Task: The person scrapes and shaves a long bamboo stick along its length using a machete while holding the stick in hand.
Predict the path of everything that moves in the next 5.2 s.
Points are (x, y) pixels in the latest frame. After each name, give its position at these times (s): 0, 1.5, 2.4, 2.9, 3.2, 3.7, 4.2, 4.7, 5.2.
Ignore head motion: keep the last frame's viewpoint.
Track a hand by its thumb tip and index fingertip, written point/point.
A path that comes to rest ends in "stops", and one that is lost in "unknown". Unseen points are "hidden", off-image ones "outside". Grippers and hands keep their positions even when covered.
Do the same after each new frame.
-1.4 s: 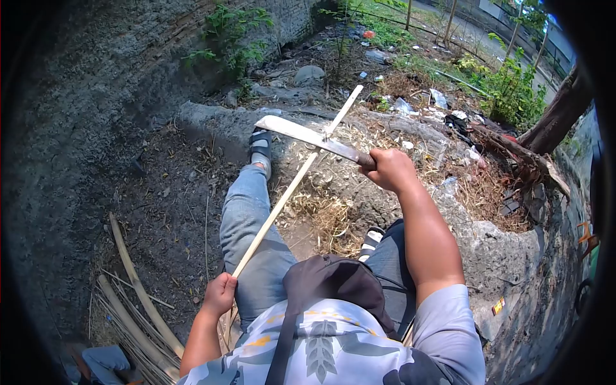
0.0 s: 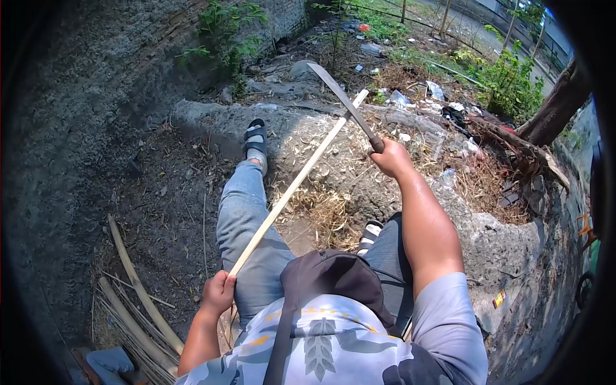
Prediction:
machete with wooden handle: (349, 106) (275, 182) (291, 160) (281, 173) (288, 155) (299, 147) (279, 195) (290, 151) (306, 140)
right hand: (369, 153)/(376, 148) (337, 190)/(335, 182) (350, 177)/(347, 171) (342, 177)/(342, 172) (350, 177)/(347, 170) (351, 174)/(350, 167) (338, 185)/(335, 181) (349, 176)/(348, 170) (355, 169)/(356, 163)

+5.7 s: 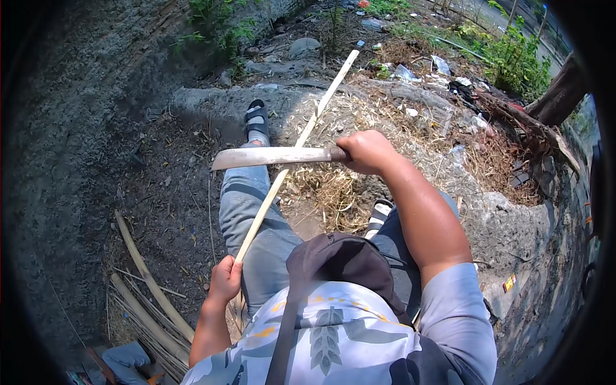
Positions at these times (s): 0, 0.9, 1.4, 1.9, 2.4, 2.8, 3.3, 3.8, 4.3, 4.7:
machete with wooden handle: (284, 155) (291, 142) (327, 118) (282, 178) (320, 102) (309, 112) (323, 94) (318, 92) (299, 99) (303, 105)
right hand: (347, 160)/(347, 152) (358, 150)/(354, 144) (384, 141)/(381, 136) (348, 168)/(343, 164) (368, 142)/(368, 136) (364, 147)/(362, 141) (368, 137)/(370, 130) (364, 130)/(373, 125) (353, 132)/(365, 127) (363, 131)/(369, 122)

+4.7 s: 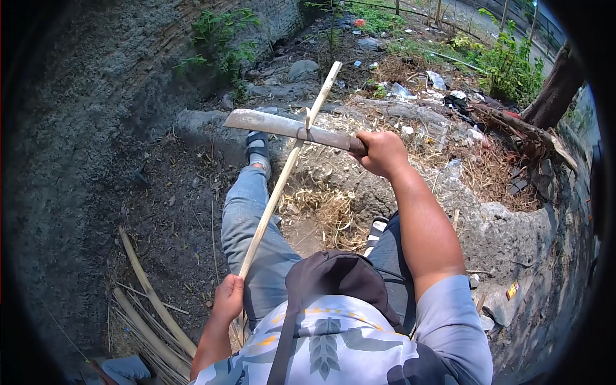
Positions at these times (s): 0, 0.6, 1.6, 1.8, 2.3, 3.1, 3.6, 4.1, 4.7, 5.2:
long pale bamboo stick: (286, 172) (299, 179) (292, 179) (290, 180) (293, 178) (297, 183) (299, 180) (296, 179) (295, 170) (297, 176)
machete with wooden handle: (298, 130) (286, 191) (308, 134) (299, 142) (308, 126) (329, 120) (293, 177) (344, 95) (280, 176) (288, 156)
right hand: (356, 152)/(361, 144) (343, 182)/(343, 176) (359, 164)/(359, 157) (354, 167)/(354, 160) (361, 158)/(359, 154) (378, 153)/(377, 147) (355, 171)/(353, 166) (374, 146)/(379, 141) (347, 175)/(346, 169) (350, 170)/(350, 164)

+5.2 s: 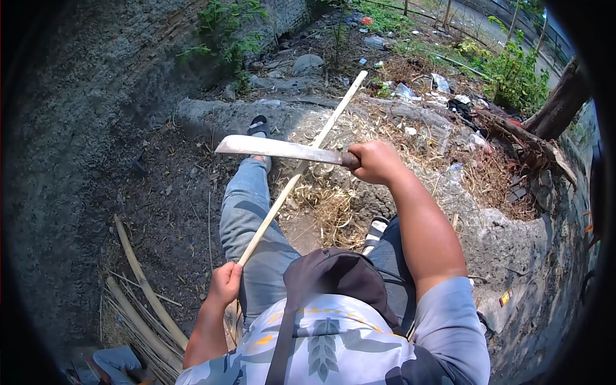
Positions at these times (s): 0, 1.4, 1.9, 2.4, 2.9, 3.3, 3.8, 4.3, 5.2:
machete with wooden handle: (292, 150) (322, 122) (314, 125) (289, 176) (345, 108) (296, 174) (352, 104) (301, 168) (304, 176)
right hand: (355, 168)/(355, 162) (372, 160)/(373, 151) (371, 157)/(373, 150) (354, 177)/(352, 170) (381, 151)/(387, 144) (358, 176)/(360, 169) (389, 149)/(393, 143) (363, 175)/(363, 169) (365, 174)/(366, 166)

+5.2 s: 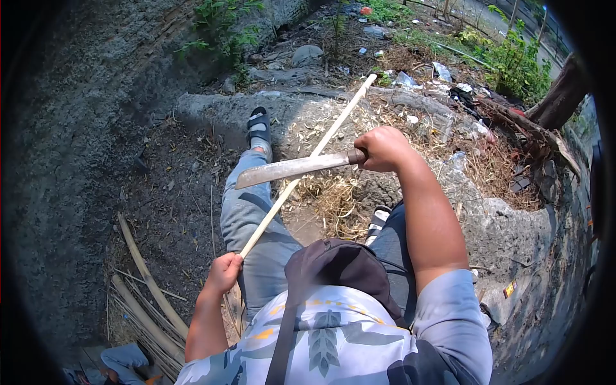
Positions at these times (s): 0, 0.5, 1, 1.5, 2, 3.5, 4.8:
long pale bamboo stick: (306, 167) (304, 166) (304, 166) (306, 171) (304, 165) (290, 153) (283, 158)
machete with wooden handle: (304, 166) (359, 87) (314, 132) (370, 91) (340, 99) (420, 135) (431, 31)
right hand: (366, 163)/(366, 154) (394, 133)/(396, 128) (370, 158)/(370, 151) (402, 132)/(406, 127) (390, 136)/(389, 130) (419, 112)/(422, 118) (403, 90)/(410, 93)

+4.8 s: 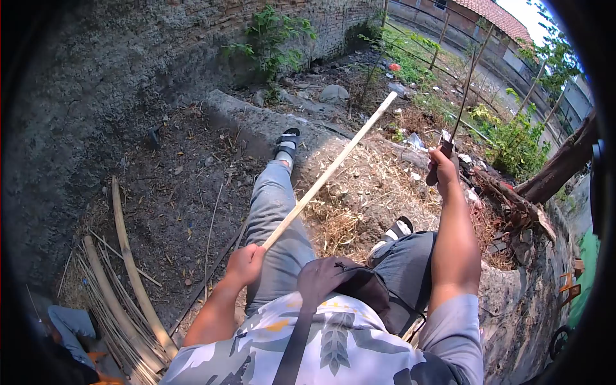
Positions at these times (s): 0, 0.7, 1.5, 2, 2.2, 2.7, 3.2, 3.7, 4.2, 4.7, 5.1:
long pale bamboo stick: (326, 175) (313, 180) (337, 166) (329, 152) (347, 162) (320, 168) (322, 197) (323, 194) (310, 195) (314, 191) (317, 197)
machete with wooden handle: (461, 112) (339, 162) (340, 151) (365, 130) (330, 167) (371, 133) (355, 155) (349, 170) (399, 129) (358, 150) (362, 152)
left hand: (263, 248)/(256, 259) (263, 254)/(255, 256) (278, 237)/(272, 237) (270, 230)/(266, 229) (283, 233)/(279, 232) (264, 243)/(260, 242) (265, 248)/(261, 246) (271, 247)/(267, 247) (252, 256)/(248, 256) (254, 253)/(251, 252) (262, 254)/(259, 254)
right hand: (430, 149)/(434, 152) (394, 189)/(394, 184) (383, 185)/(390, 177) (399, 173)/(405, 168) (380, 187)/(390, 180) (400, 176)/(408, 171) (397, 184)/(406, 175) (392, 192)/(402, 184) (421, 174)/(429, 170) (401, 180)/(408, 173) (400, 185)/(408, 180)

